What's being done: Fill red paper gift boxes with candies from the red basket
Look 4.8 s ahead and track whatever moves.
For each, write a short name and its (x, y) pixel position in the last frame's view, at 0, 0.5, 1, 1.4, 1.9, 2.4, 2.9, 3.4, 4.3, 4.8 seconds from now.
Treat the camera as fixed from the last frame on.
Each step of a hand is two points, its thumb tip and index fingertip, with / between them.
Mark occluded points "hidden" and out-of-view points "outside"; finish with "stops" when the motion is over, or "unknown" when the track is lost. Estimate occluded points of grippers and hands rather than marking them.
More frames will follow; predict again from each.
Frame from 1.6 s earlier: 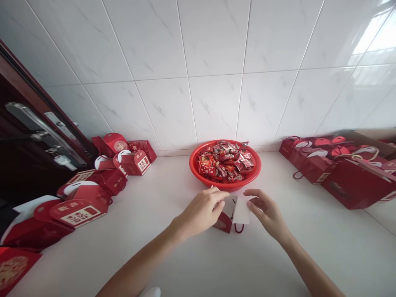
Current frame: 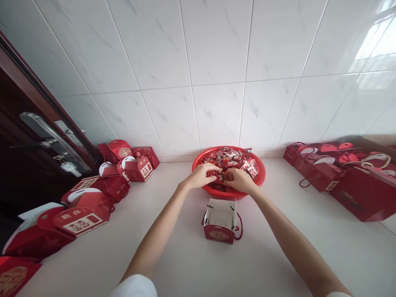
handful of red and pink wrapped candies: (228, 176) (237, 164) (233, 169) (246, 166) (251, 166) (253, 166) (249, 167) (240, 167) (234, 171) (230, 180)
red LOVE candy packet: hidden hidden hidden hidden hidden hidden hidden (212, 168) (207, 177) (209, 190)
small red and yellow wrapped candy: hidden hidden hidden hidden hidden hidden (223, 178) (222, 163) (213, 168) (198, 179)
left hand: (215, 178)/(221, 171) (218, 164)/(217, 166) (228, 155)/(228, 158) (218, 177)/(221, 174) (222, 177)/(221, 175) (214, 175)/(219, 171) (223, 184)/(223, 175) (224, 170)/(216, 154) (211, 169)/(209, 163) (210, 173)/(215, 175)
right hand: (224, 181)/(227, 180) (236, 163)/(239, 165) (230, 164)/(231, 166) (241, 157)/(245, 162) (247, 155)/(249, 157) (250, 152)/(249, 156) (244, 161)/(248, 161) (235, 166)/(235, 163) (230, 174)/(229, 169) (223, 184)/(226, 183)

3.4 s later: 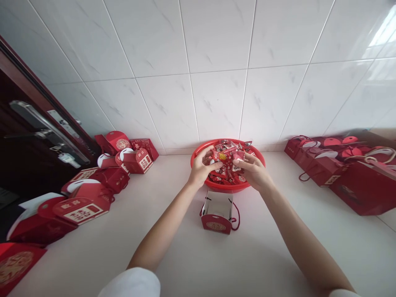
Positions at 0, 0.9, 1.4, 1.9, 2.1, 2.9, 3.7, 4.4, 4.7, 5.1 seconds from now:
handful of red and pink wrapped candies: (239, 160) (232, 164) (228, 173) (218, 200) (219, 201) (219, 206) (218, 211) hidden hidden hidden
red LOVE candy packet: (210, 161) (204, 170) (205, 184) (178, 206) (179, 209) (182, 221) (219, 173) (231, 188) (231, 192) (221, 210)
small red and yellow wrapped candy: (221, 156) (211, 161) (196, 171) (183, 183) hidden hidden (202, 169) (213, 203) (223, 211) hidden
left hand: (222, 164)/(214, 147) (209, 162)/(207, 156) (208, 166)/(213, 168) (198, 180)/(186, 194) unknown
right hand: (233, 159)/(234, 156) (228, 168)/(227, 162) (221, 177)/(224, 176) (222, 200)/(230, 200) (222, 203)/(228, 202) (221, 202)/(218, 204) (220, 176)/(224, 165) (227, 193)/(224, 192) (229, 198)/(227, 198) (225, 202)/(220, 205)

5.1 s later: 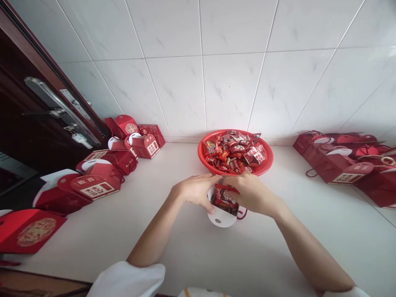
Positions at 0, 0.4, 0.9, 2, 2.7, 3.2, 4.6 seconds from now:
red gift box with cord handle and round gold emblem: (225, 204) (225, 205) (226, 208) (227, 203) (230, 201) (231, 199) (236, 206)
left hand: (213, 214)/(224, 185) (213, 215)/(223, 186) (214, 218)/(221, 193) (216, 215)/(223, 188) (225, 207)/(235, 185) (239, 227)/(232, 225) unknown
right hand: (230, 189)/(225, 192) (234, 186)/(226, 185) (236, 194)/(227, 197) (237, 187)/(226, 187) (246, 189)/(237, 188) (249, 192)/(241, 193) (248, 194)/(241, 196)

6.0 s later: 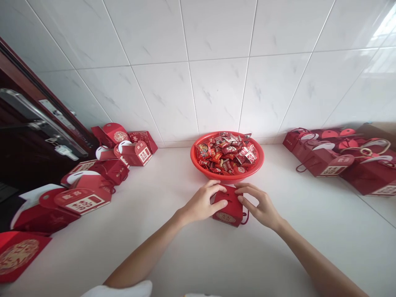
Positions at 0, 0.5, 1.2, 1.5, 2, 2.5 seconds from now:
red gift box with cord handle and round gold emblem: (228, 206) (230, 203) (229, 202) (229, 204) (243, 204) (247, 209)
left hand: (226, 202)/(228, 192) (228, 200)/(225, 191) (226, 184)/(226, 175) (234, 174)/(240, 167) (244, 198)/(242, 172) (244, 204)/(241, 199)
right hand: (239, 195)/(235, 195) (241, 193)/(242, 188) (237, 182)/(235, 179) (231, 181)/(232, 186) (239, 183)/(243, 189) (245, 192)/(248, 194)

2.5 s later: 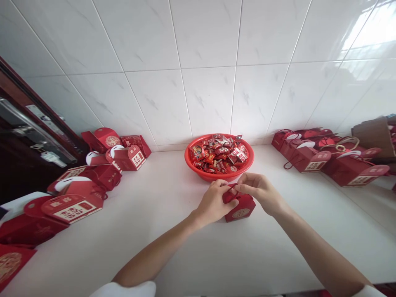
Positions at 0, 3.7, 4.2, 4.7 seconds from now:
red gift box with cord handle and round gold emblem: (239, 204) hidden (325, 170) (325, 170)
red gift box with cream label and white flaps: (129, 158) (129, 158) (135, 156) (139, 156)

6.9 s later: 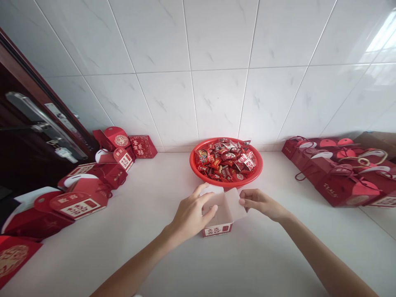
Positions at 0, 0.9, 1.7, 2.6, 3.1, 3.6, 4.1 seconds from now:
handful of red and white wrapped candies: hidden (240, 162) (232, 160) (239, 158) (235, 157) (239, 156) (239, 157)
left hand: (214, 205)/(215, 196) (222, 168)/(226, 164) (225, 164)/(227, 159) (225, 162)/(226, 155) (223, 155)/(223, 145) (216, 155)/(218, 154) (210, 175)/(209, 175)
right hand: (238, 201)/(243, 207) (238, 168)/(232, 157) (230, 155)/(228, 154) (242, 149)/(242, 151) (232, 154)/(233, 154) (236, 151)/(235, 151) (235, 152)/(234, 151)

